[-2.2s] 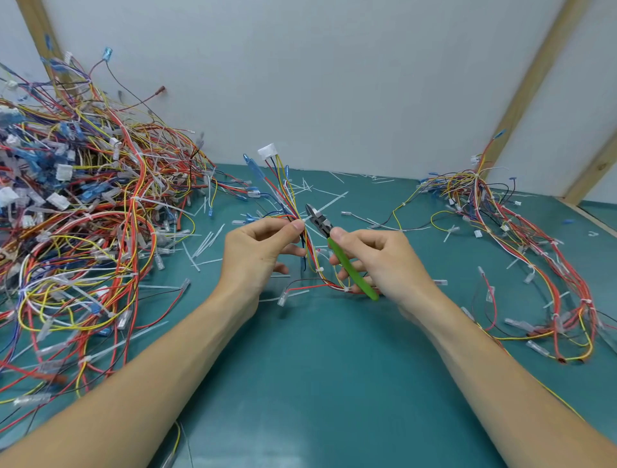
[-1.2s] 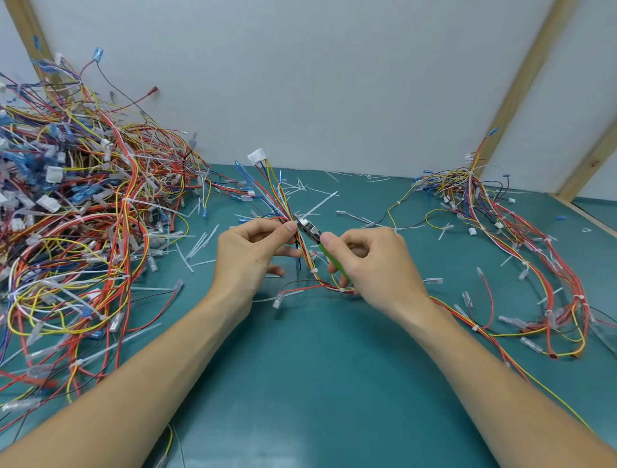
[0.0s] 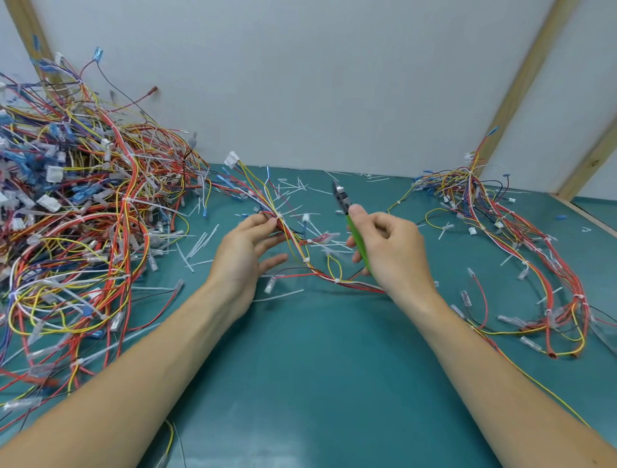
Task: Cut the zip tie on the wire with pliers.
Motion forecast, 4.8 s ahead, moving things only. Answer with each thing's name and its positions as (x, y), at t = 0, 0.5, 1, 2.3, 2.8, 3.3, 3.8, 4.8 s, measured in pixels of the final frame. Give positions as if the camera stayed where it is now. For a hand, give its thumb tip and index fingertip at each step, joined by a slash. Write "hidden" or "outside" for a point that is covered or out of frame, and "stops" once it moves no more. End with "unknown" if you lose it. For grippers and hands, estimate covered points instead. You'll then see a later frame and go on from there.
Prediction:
green-handled cutting pliers: (354, 226) (351, 223) (331, 243) (341, 238) (361, 222) (357, 233) (350, 240) (342, 249)
red and yellow wire harness: (318, 273) (306, 278) (311, 288) (314, 304) (328, 294) (329, 286) (324, 288) (325, 290)
left hand: (278, 219)/(281, 221) (275, 227)/(286, 230) (298, 237)/(311, 241) (317, 267)/(311, 266) (307, 246)/(304, 251) (293, 236)/(288, 228) (288, 241)/(291, 231) (286, 242)/(292, 231)
right hand: (352, 205)/(349, 237) (335, 241)/(342, 217) (317, 258)/(321, 245) (317, 256)/(325, 246) (358, 202)/(350, 222) (346, 244)/(354, 226) (335, 253)/(344, 232) (324, 258)/(340, 249)

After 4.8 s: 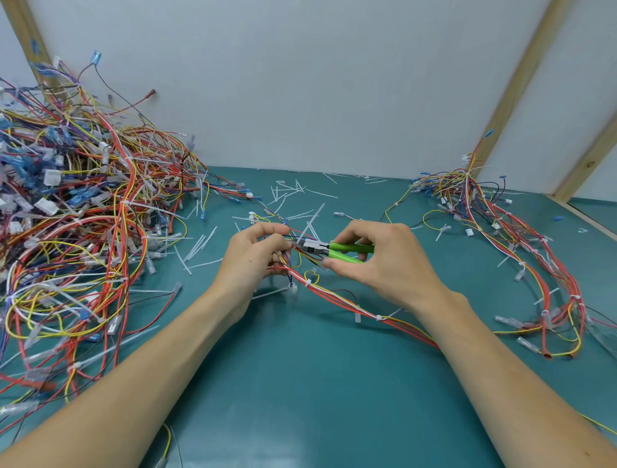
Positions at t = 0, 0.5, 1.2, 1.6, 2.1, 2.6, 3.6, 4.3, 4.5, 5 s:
green-handled cutting pliers: (339, 251) (339, 251) (336, 251) (337, 247) (355, 221) (365, 229) (376, 216) (359, 228) (358, 228) (391, 210)
red and yellow wire harness: (323, 292) (323, 292) (323, 290) (324, 290) (324, 283) (325, 280) (327, 282) (327, 301) (332, 305) (350, 279)
left hand: (284, 245)/(290, 233) (283, 245)/(289, 233) (286, 243)/(287, 230) (286, 243)/(288, 230) (295, 234)/(287, 226) (305, 242)/(291, 194) (294, 244)/(299, 202) (295, 276)/(336, 269) (301, 279)/(344, 259) (246, 209)/(252, 213)
right hand: (321, 260)/(338, 251) (321, 260)/(335, 251) (323, 255)/(331, 246) (324, 249)/(330, 243) (342, 215)/(351, 225) (344, 234)/(354, 226) (350, 220)/(356, 209) (322, 232)/(339, 228) (317, 232)/(339, 229) (359, 216)/(364, 208)

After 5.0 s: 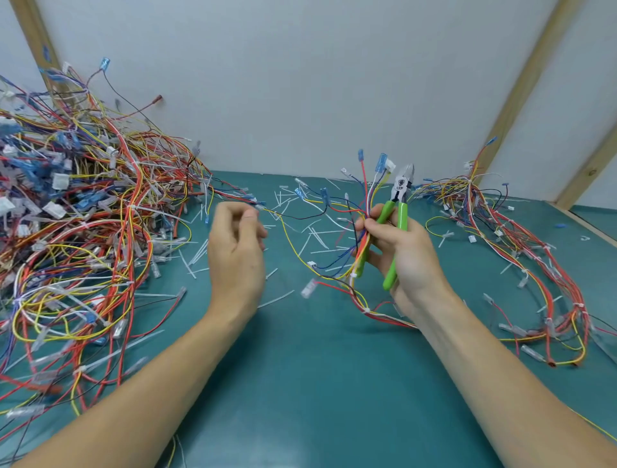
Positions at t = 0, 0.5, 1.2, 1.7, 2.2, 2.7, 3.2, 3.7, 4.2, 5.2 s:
green-handled cutting pliers: (395, 217) (419, 217) (417, 246) (387, 211) (345, 235) (350, 245) (348, 244) (346, 251) (348, 242) (347, 243)
red and yellow wire harness: (355, 285) (414, 280) (398, 280) (375, 259) (397, 217) (397, 212) stops
left hand: (252, 215)/(258, 218) (275, 264)/(295, 237) (294, 235)/(305, 249) (288, 227)/(289, 237) (284, 225)/(286, 233) (297, 237)/(297, 244) (281, 233)/(284, 244) (279, 230)/(289, 245) (280, 223)/(291, 241) (286, 227)/(292, 242)
right hand: (363, 222)/(369, 215) (397, 216)/(401, 206) (409, 223)/(413, 222) (384, 210)/(364, 206) (333, 236)/(333, 231) (336, 255)/(342, 235) (335, 251)/(341, 236) (333, 260)/(337, 243) (334, 252)/(339, 232) (337, 255)/(339, 232)

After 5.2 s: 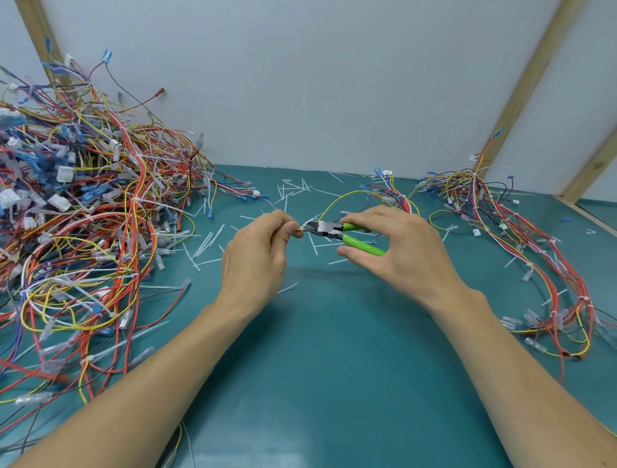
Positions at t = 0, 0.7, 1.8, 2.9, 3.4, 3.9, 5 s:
green-handled cutting pliers: (351, 235) (349, 236) (349, 238) (304, 295) (315, 298) stops
red and yellow wire harness: (403, 203) (401, 200) (403, 206) (422, 266) (403, 217) (367, 231) (413, 213)
left hand: (289, 220)/(296, 234) (291, 221)/(299, 236) (289, 220)/(297, 238) (280, 224)/(287, 228) (271, 218)/(282, 219) (262, 218)/(277, 207) (272, 238)/(283, 219)
right hand: (340, 248)/(343, 225) (341, 249)/(342, 224) (343, 247)/(341, 235) (290, 310)/(294, 278) (365, 239)/(407, 209) (361, 237)/(362, 244) (405, 208)/(393, 212)

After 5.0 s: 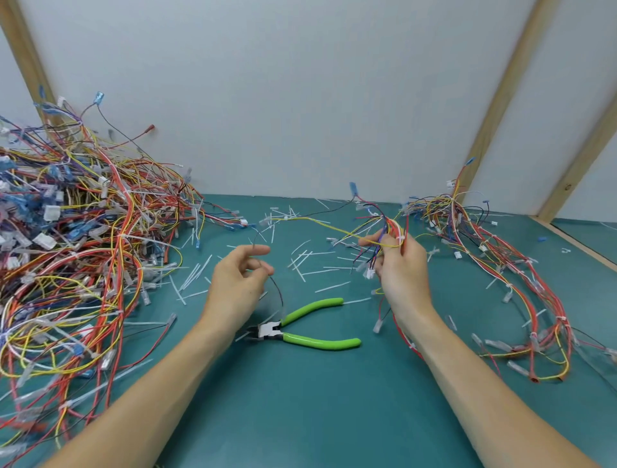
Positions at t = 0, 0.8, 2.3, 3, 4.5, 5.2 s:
red and yellow wire harness: (393, 241) (350, 250) (292, 275) (277, 279) (322, 253) (295, 268)
left hand: (259, 269)/(269, 249) (263, 256)/(279, 255) (242, 233)/(257, 229) (235, 236)/(249, 229) (278, 246)/(291, 258) (283, 253)/(284, 263)
right hand: (386, 236)/(374, 241) (343, 254)/(341, 255) (314, 293)/(340, 241) (300, 291)/(310, 300) (325, 259)/(331, 276) (309, 282)/(309, 274)

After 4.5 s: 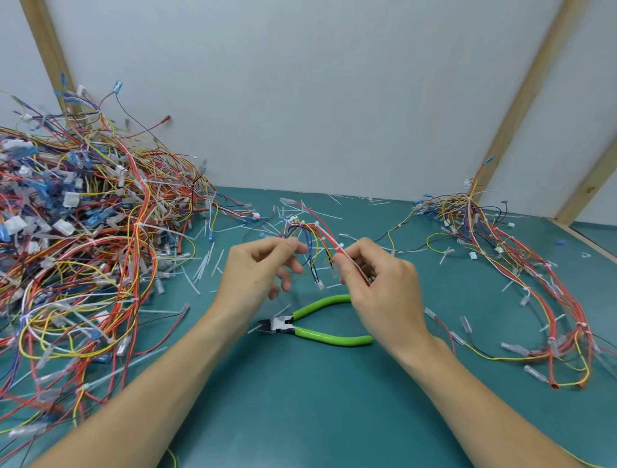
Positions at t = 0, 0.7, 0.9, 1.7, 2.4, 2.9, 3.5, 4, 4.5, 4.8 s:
red and yellow wire harness: (337, 248) (308, 262) (305, 260) (305, 251) (275, 241) (270, 238) (233, 229) (291, 243) (323, 215) (340, 212)
left hand: (292, 240)/(305, 252) (298, 247)/(298, 257) (279, 240)/(287, 244) (306, 253)/(305, 255) (249, 221)/(252, 232) (298, 243)/(301, 250) (234, 223)/(233, 225) (322, 267)/(325, 276) (252, 235)/(276, 242) (255, 225)/(278, 228)
right hand: (340, 254)/(346, 271) (322, 276)/(323, 269) (328, 282)/(329, 274) (322, 270)/(329, 277) (317, 290)/(325, 281) (321, 274)/(323, 284) (322, 291)/(320, 274) (317, 260)/(328, 232) (359, 238)/(362, 262) (374, 241)/(381, 258)

